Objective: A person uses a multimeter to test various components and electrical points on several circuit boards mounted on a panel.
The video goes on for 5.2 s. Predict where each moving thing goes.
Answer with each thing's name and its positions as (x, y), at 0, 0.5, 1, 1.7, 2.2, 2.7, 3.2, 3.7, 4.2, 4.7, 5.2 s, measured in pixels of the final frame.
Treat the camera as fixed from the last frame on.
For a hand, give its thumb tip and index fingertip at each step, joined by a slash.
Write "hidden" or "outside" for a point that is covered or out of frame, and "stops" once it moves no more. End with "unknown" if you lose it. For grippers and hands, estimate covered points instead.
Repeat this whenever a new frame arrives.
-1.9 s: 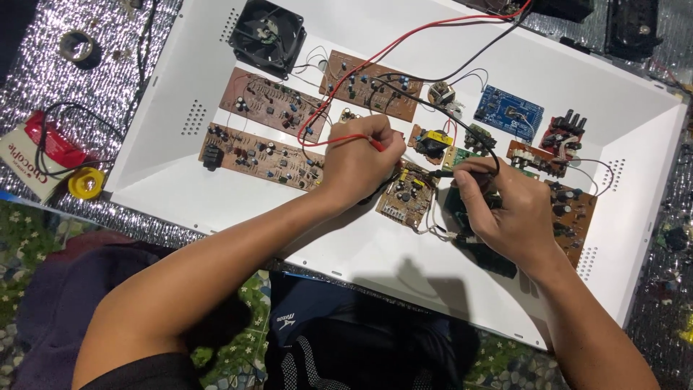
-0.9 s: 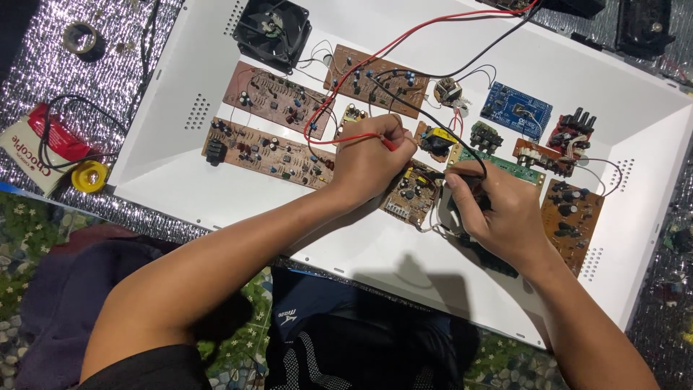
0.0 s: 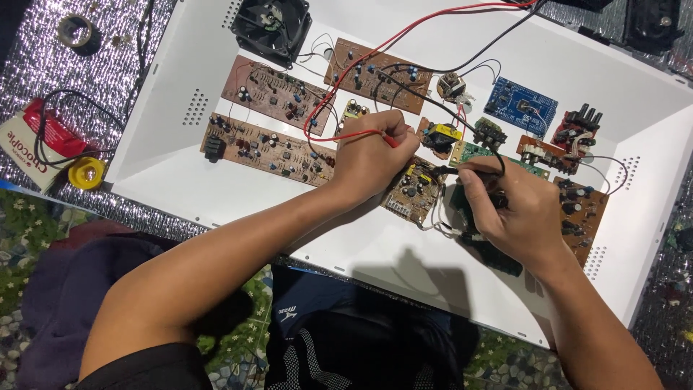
red multimeter probe with lead: (391, 140) (391, 140) (392, 140) (392, 140) (374, 133) (315, 128) (295, 144) (292, 130) (276, 116) (314, 111) (333, 130)
black multimeter probe with lead: (452, 170) (449, 170) (445, 168) (446, 168) (450, 168) (462, 175) (406, 144) (363, 114) (349, 88) (349, 83) (371, 96)
left hand: (407, 131)/(402, 151) (408, 132)/(402, 151) (411, 131)/(405, 152) (409, 132)/(402, 152) (396, 126)/(383, 149) (339, 109)/(327, 144) (307, 113)/(311, 141) (297, 107)/(307, 131) (259, 83)/(295, 108) (279, 104)/(333, 109) (228, 160)/(205, 167)
right hand: (464, 167)/(465, 165) (462, 167)/(462, 167) (454, 167)/(455, 165) (455, 165)/(456, 163) (463, 173)/(463, 164) (475, 175)/(470, 167) (404, 139)/(404, 132) (361, 105)/(362, 101) (360, 82)/(339, 75) (347, 94)/(330, 94) (374, 105)/(357, 107)

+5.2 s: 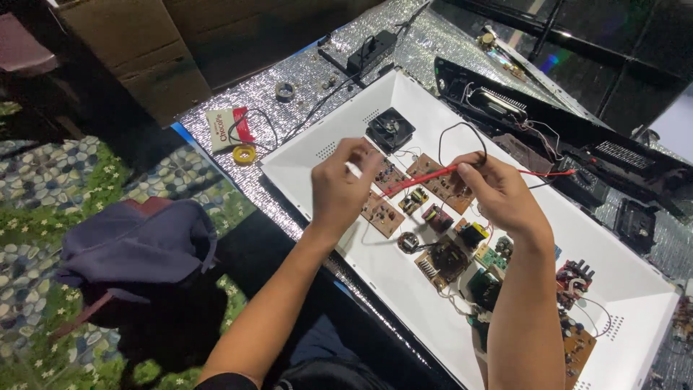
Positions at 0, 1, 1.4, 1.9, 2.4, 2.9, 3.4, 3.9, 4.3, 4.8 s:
red multimeter probe with lead: (430, 175) (378, 169) (376, 163) stops
black multimeter probe with lead: (459, 165) (418, 160) (410, 163) stops
left hand: (383, 157)/(371, 155) (391, 144)/(382, 169) (381, 152)/(375, 175) (386, 151)/(381, 172) stops
right hand: (460, 169)/(448, 169) (419, 157)/(419, 154) (409, 161)/(409, 159) stops

